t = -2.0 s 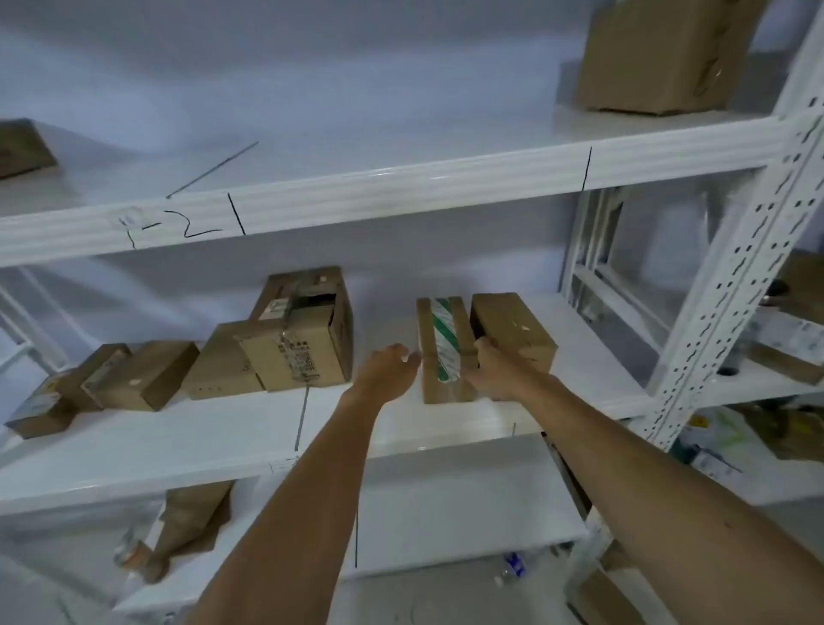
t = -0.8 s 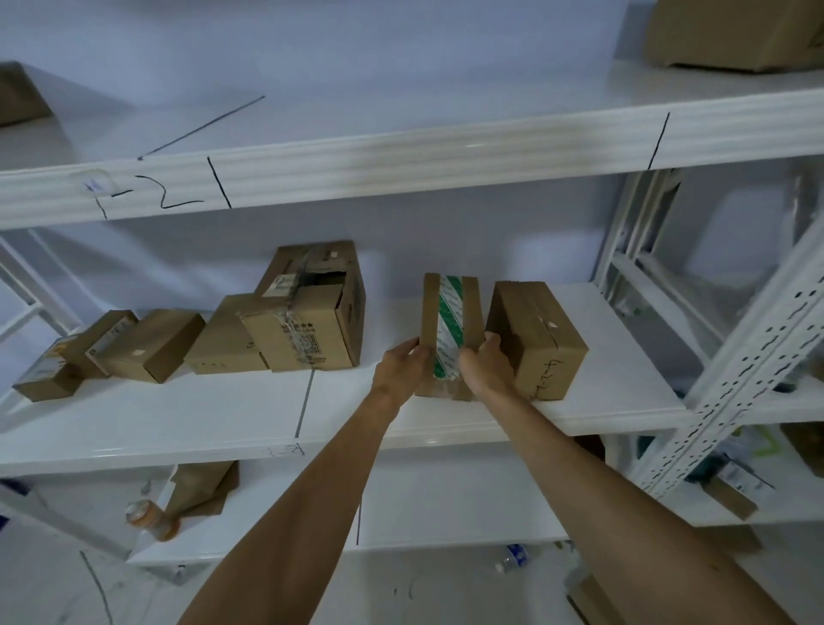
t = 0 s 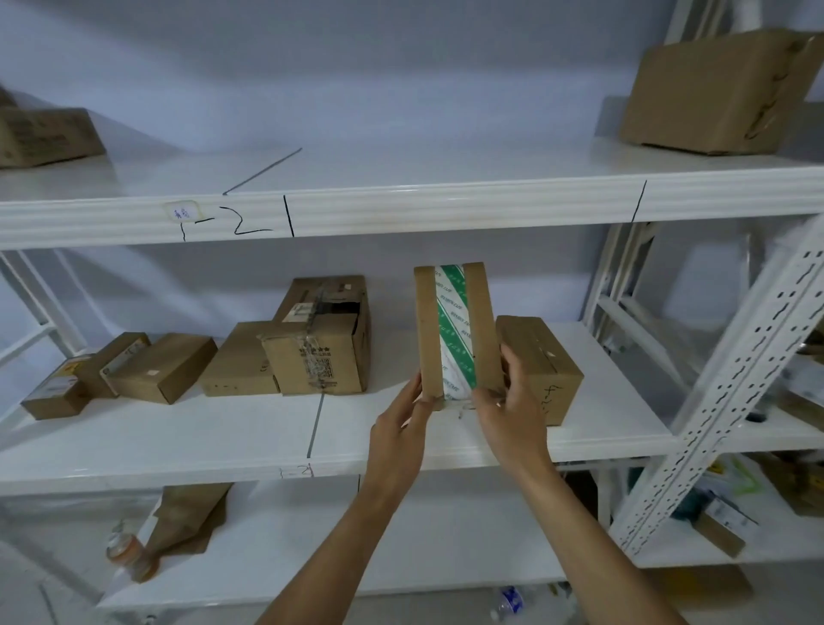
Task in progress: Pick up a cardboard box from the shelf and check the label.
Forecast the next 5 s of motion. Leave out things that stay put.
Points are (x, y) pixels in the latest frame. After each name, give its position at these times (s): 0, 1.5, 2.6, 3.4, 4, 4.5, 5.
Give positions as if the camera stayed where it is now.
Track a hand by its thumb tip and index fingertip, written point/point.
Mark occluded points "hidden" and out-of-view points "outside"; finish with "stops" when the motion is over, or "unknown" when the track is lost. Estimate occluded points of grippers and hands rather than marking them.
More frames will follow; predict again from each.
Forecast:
cardboard box with green-and-white tape: (457, 332) (458, 348) (465, 350) (435, 350) (444, 350) (453, 349) (453, 351)
left hand: (426, 397)/(432, 365) (438, 391)/(417, 363) (482, 406)/(420, 362) (386, 383)/(414, 382) (398, 377)/(412, 376) (405, 378)/(415, 377) (408, 376)/(416, 380)
right hand: (470, 383)/(492, 346) (510, 386)/(502, 377) (522, 395)/(488, 388) (465, 393)/(493, 362) (491, 379)/(486, 361) (501, 383)/(487, 372) (500, 380)/(483, 374)

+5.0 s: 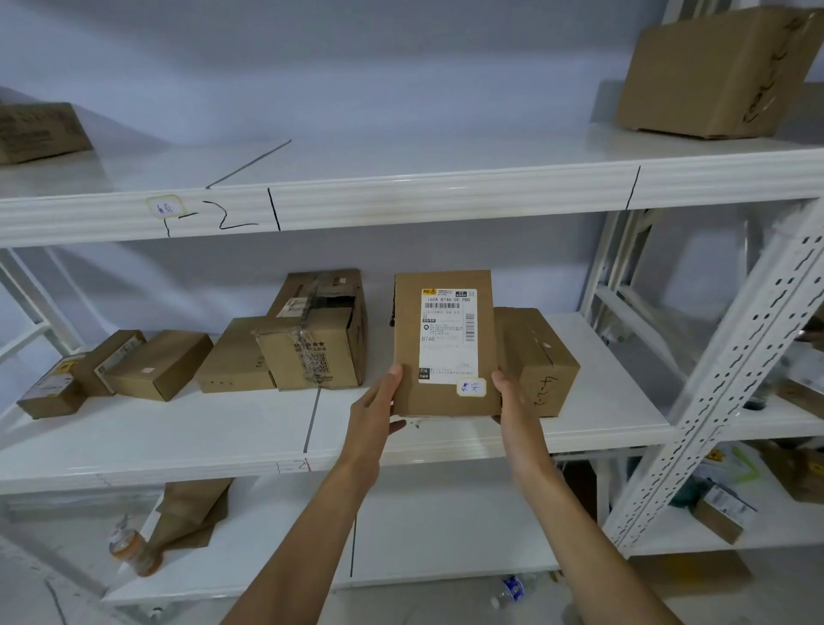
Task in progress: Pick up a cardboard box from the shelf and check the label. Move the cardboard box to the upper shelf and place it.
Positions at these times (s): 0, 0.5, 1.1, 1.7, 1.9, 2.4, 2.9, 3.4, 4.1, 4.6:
cardboard box with green-and-white tape: (445, 344) (441, 343) (442, 327) (434, 331) (432, 332) (428, 343) (432, 355) (417, 345) (279, 313) (72, 131)
left hand: (400, 370)/(409, 374) (392, 375)/(402, 377) (378, 373)/(384, 360) (371, 375)/(383, 363) (377, 365)/(393, 367) (380, 364)/(387, 372) (359, 381)/(384, 384) (327, 390)/(358, 390) (38, 409)/(123, 379) outside
right hand: (493, 373)/(477, 367) (492, 375)/(477, 365) (507, 378)/(496, 348) (497, 378)/(482, 350) (482, 369)/(470, 351) (470, 367)/(455, 362) (458, 381)/(438, 390) (442, 400)/(438, 394) (198, 461)/(216, 408) outside

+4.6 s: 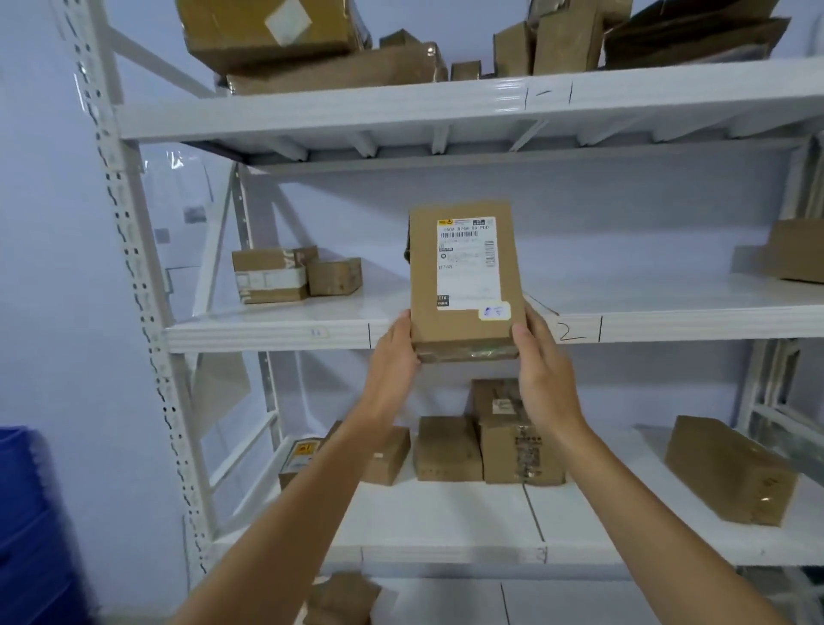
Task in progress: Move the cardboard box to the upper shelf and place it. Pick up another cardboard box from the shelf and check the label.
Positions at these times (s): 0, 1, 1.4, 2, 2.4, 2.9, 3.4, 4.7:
cardboard box with green-and-white tape: (465, 281) (339, 251) (350, 290) (341, 284) stops
cardboard box with clear tape and handwritten numbers: (730, 469) (730, 469) (730, 469) (730, 469) (730, 469) (730, 469) (730, 469) (702, 483)
left hand: (402, 316)/(436, 318) (275, 249)/(301, 257) (293, 300)/(296, 276) (316, 307)/(317, 304) (451, 323)/(448, 316) (692, 398)/(677, 409) (747, 452)/(743, 462) (751, 473)/(743, 479)
right hand: (518, 320)/(509, 293) (348, 248)/(351, 242) (352, 285)/(368, 270) (368, 317)/(391, 291) (480, 340)/(495, 310) (764, 435)/(758, 414) outside/(820, 471) (788, 470)/(782, 479)

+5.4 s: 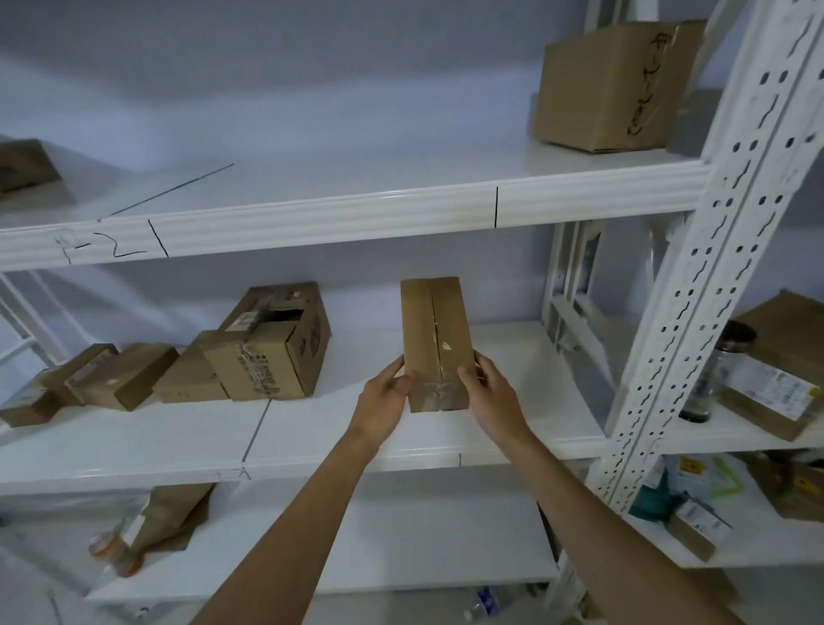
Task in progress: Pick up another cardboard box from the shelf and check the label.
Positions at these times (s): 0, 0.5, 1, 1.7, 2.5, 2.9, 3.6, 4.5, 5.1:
cardboard box with clear tape and handwritten numbers: (436, 344) (416, 332) (397, 334) (389, 336) (406, 336) (407, 335) (432, 340) (403, 342) (415, 354)
left hand: (411, 368)/(411, 351) (386, 384)/(384, 364) (404, 390)/(373, 374) (357, 375)/(357, 376) (361, 384)/(375, 373) (370, 380)/(376, 368) (408, 383)/(392, 376) (352, 400)/(373, 392) (361, 386)/(374, 385)
right hand: (462, 364)/(462, 350) (437, 379)/(444, 348) (391, 408)/(407, 359) (435, 378)/(449, 357) (435, 386)/(430, 353) (442, 377)/(438, 348) (469, 384)/(457, 376) (414, 393)/(438, 362) (449, 384)/(447, 372)

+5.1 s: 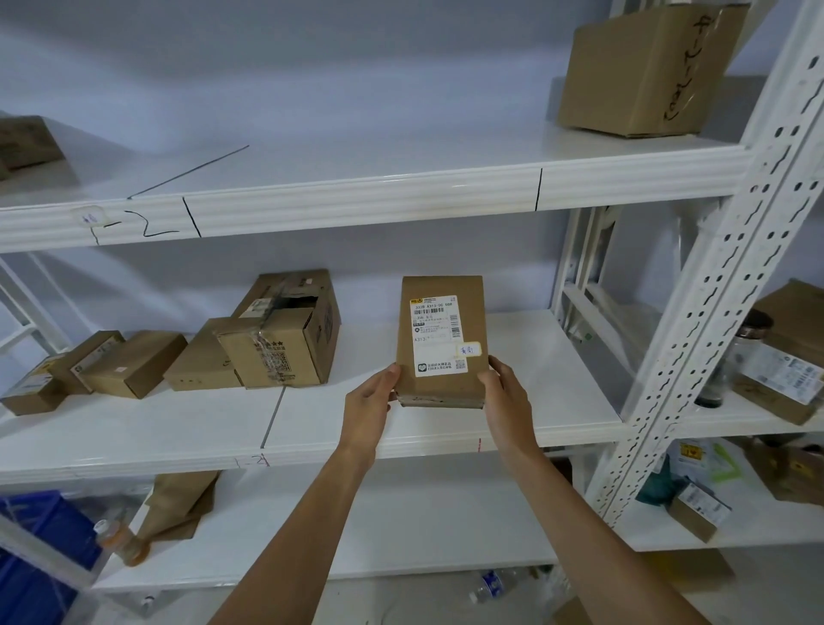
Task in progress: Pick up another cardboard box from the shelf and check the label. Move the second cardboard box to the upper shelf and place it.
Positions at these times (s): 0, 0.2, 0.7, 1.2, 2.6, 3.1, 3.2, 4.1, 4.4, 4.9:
cardboard box with clear tape and handwritten numbers: (442, 340) (439, 337) (433, 336) (441, 323) (419, 339) (405, 340) (402, 340) (317, 333) (216, 293) outside
left hand: (394, 370)/(404, 370) (393, 373)/(399, 371) (393, 370)/(394, 357) (385, 379)/(384, 352) (376, 376)/(380, 359) (361, 370)/(372, 358) (356, 372)/(370, 360) (252, 403)/(263, 370) (145, 366)/(150, 322) outside
right hand: (483, 368)/(477, 357) (482, 374)/(479, 356) (476, 377)/(471, 356) (492, 388)/(492, 349) (457, 386)/(453, 357) (436, 381)/(437, 364) (431, 383)/(435, 367) (370, 402)/(376, 356) (268, 376)/(288, 318) (13, 234)/(49, 166)

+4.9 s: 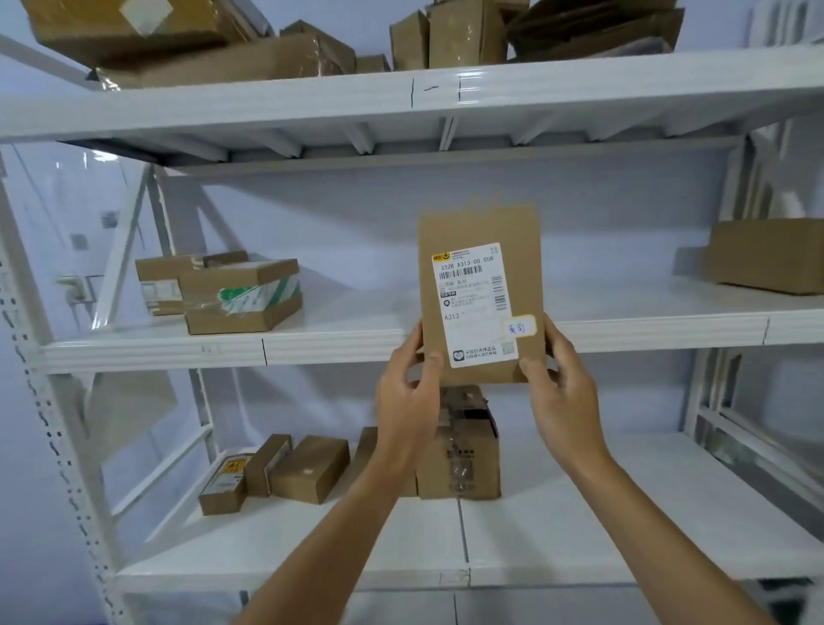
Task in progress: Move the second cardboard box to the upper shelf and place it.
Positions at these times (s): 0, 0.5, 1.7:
cardboard box with clear tape and handwritten numbers: (482, 295) (415, 236) (423, 285)
left hand: (434, 353)/(429, 321) (378, 293)/(372, 286) (391, 283)/(386, 271)
right hand: (526, 352)/(534, 312) (454, 279)/(461, 252) (454, 259)/(452, 272)

